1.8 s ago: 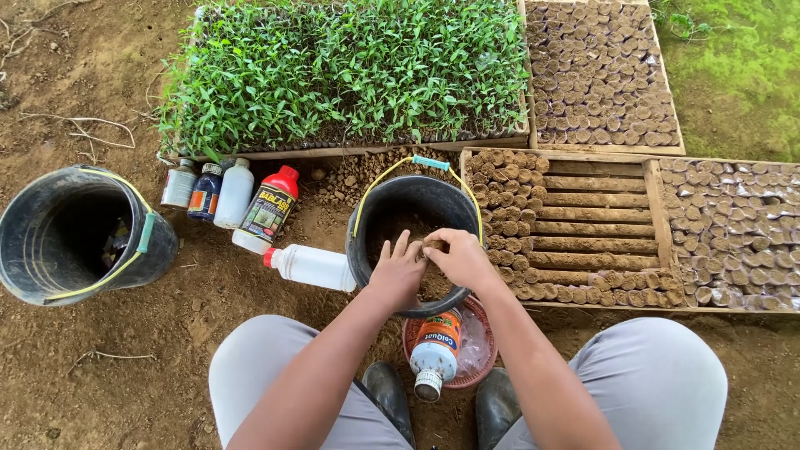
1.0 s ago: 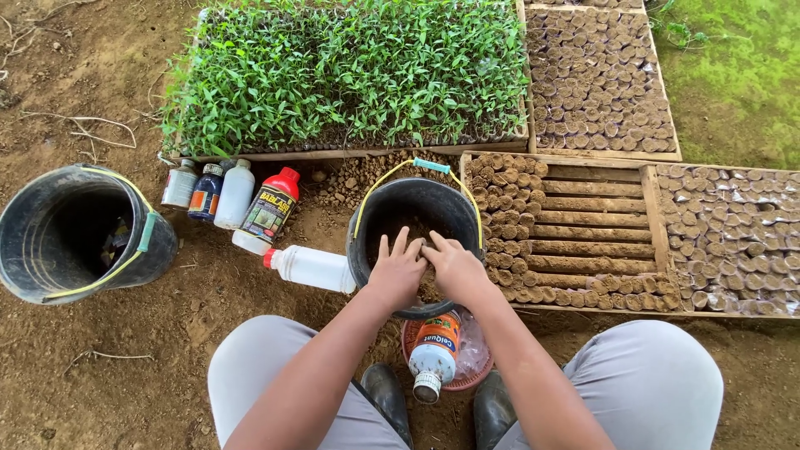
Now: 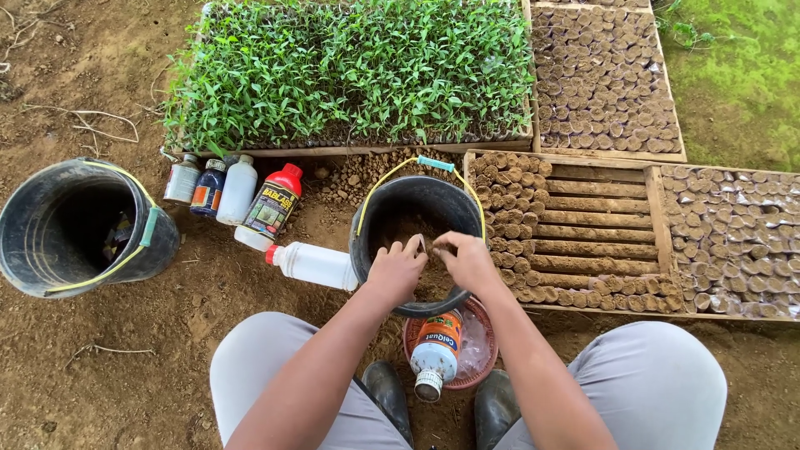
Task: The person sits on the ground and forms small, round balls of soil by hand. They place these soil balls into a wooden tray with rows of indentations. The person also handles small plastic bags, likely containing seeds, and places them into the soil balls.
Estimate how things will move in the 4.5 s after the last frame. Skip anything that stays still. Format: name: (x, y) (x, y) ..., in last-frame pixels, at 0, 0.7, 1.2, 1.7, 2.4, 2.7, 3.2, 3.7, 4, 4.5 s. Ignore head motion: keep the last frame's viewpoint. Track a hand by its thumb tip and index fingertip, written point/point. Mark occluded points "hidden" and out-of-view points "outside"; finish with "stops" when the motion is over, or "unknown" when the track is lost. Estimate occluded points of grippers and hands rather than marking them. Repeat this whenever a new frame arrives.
small clear plastic soil bag: (422, 246) (424, 244) (428, 242) (443, 250) (422, 229) (426, 244) stops
left hand: (408, 300)/(417, 258) (410, 296)/(419, 257) (416, 294)/(422, 256) (434, 286)/(444, 248) (430, 239)/(430, 224) (440, 257)/(440, 233) stops
right hand: (440, 257)/(433, 250) (442, 253)/(425, 251) (449, 245)/(428, 238) (446, 240)/(440, 226) (449, 233)/(448, 219) (438, 256)/(432, 243) (430, 265)/(427, 248) (455, 236)/(438, 237) (422, 271)/(425, 272) (458, 228)/(448, 238)

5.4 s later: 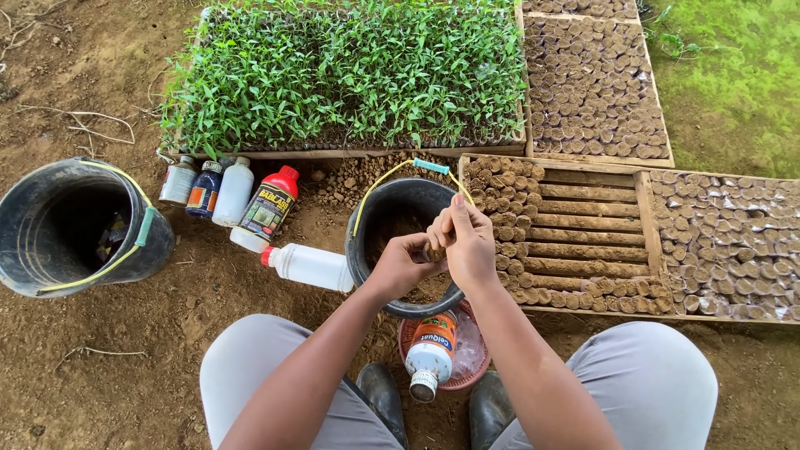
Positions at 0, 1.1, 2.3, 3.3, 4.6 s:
small clear plastic soil bag: (432, 251) (434, 249) (431, 257) (426, 254) (490, 255)
left hand: (442, 269)/(445, 253) (444, 268)/(443, 235) (418, 221)/(448, 244) (418, 225)/(459, 255) (472, 243)/(464, 242)
right hand: (464, 196)/(448, 232) (456, 210)/(443, 203) (485, 199)/(469, 235) (423, 219)/(432, 212) (489, 265)/(487, 250)

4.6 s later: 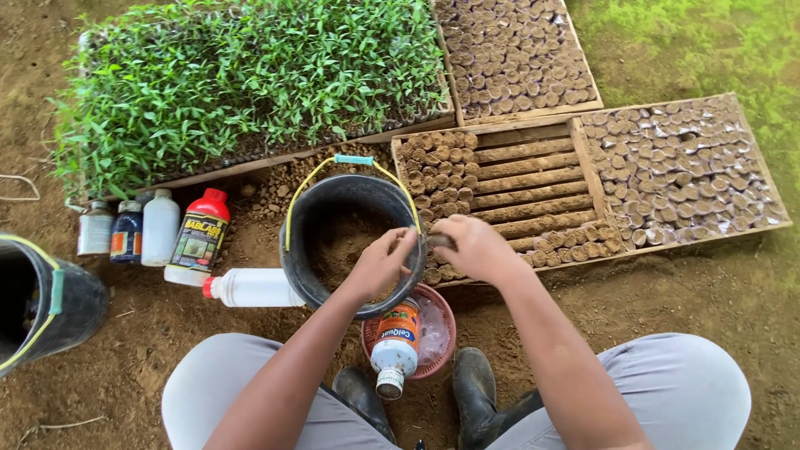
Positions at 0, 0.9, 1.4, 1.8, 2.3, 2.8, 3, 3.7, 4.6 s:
small clear plastic soil bag: (439, 241) (489, 239) hidden hidden hidden hidden hidden hidden hidden
small clear plastic soil bag: hidden hidden hidden hidden hidden hidden hidden (383, 267) (386, 250)
left hand: (415, 235)/(412, 233) (406, 277)/(391, 255) (404, 279)/(390, 256) (393, 266)/(377, 244) (343, 258)/(335, 238) (373, 282)/(361, 255) (374, 285)/(361, 257) (395, 291)/(379, 245) (388, 279)/(377, 245)
right hand: (440, 252)/(436, 237) (481, 246)/(486, 245) (484, 242)/(482, 251) (482, 213)/(482, 212) (403, 268)/(394, 263) (428, 304)/(428, 301) (431, 306)/(435, 300) (399, 264)/(393, 264) (397, 240)/(394, 243)

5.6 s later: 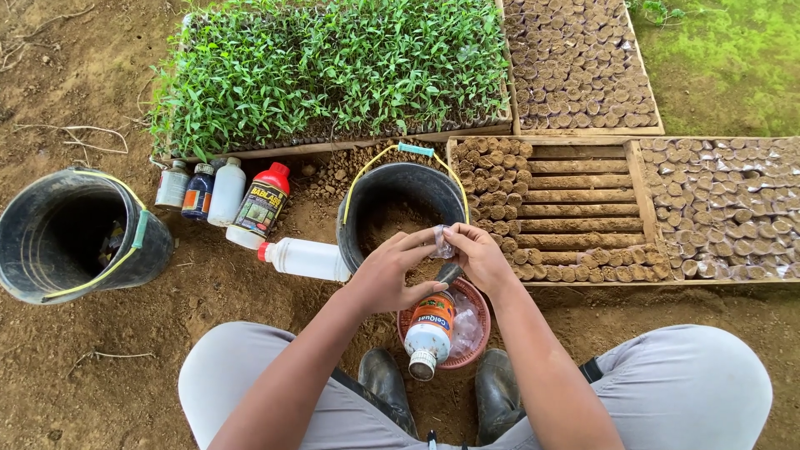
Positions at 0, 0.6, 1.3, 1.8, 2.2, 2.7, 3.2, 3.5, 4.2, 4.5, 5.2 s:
small clear plastic soil bag: (441, 241) (432, 234) (407, 238) (411, 239) (410, 241) stops
left hand: (440, 286)/(438, 250) (441, 274)/(431, 249) (404, 275)/(404, 244) (404, 288)/(408, 255) (403, 283)/(404, 253) (400, 285)/(404, 255) (401, 288)/(405, 256) (400, 280)/(408, 258) (401, 283)/(405, 258) (399, 283)/(404, 257) (399, 272)/(407, 259)
right hand: (443, 228)/(446, 240) (441, 226)/(438, 232) (415, 280)/(411, 263) (422, 240)/(416, 230) (430, 242)/(406, 230) (428, 249)/(410, 246) (426, 281)/(419, 279) (416, 252)/(408, 242) (429, 254)/(412, 251) (421, 291)/(418, 273) (422, 246)/(404, 240)

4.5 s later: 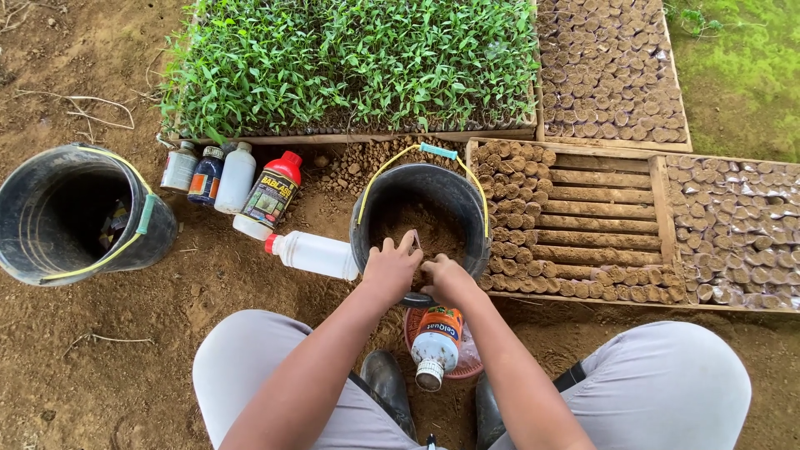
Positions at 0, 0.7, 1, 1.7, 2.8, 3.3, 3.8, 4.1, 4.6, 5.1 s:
small clear plastic soil bag: (416, 240) (418, 245) (423, 240) (445, 240) (421, 243) stops
left hand: (405, 281)/(412, 255) (407, 269)/(415, 257) (410, 274)/(416, 254) (445, 268)/(448, 225) (437, 253)/(439, 236) (435, 254)/(438, 236) stops
right hand: (426, 291)/(424, 271) (435, 247)/(417, 240) (436, 250)/(425, 254) (449, 230)/(440, 219) (437, 250)/(439, 245) (435, 248)/(430, 236) (442, 239)/(422, 249) (445, 234)/(431, 246) stops

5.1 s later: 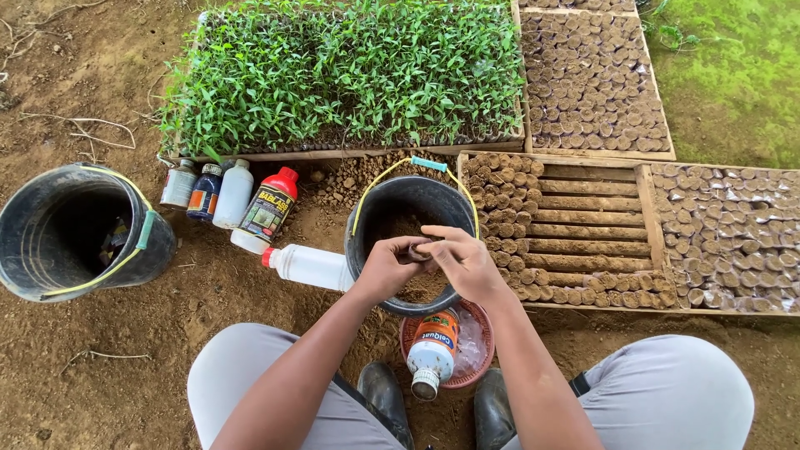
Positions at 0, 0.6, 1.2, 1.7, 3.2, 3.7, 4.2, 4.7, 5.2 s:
left hand: (431, 266)/(428, 242) (433, 265)/(428, 238) (432, 270)/(431, 244) (433, 271)/(432, 254) (433, 276)/(436, 252) (435, 274)/(438, 248) (431, 252)/(432, 246) (425, 247)/(433, 245) (422, 234)/(435, 238)
right hand: (433, 246)/(419, 253) (415, 297)/(411, 285) (492, 194)/(470, 218) (461, 190)/(445, 229) (424, 242)/(422, 225) (420, 245)/(419, 224) (457, 223)/(446, 223) (409, 269)/(409, 269) (442, 244)/(442, 245)

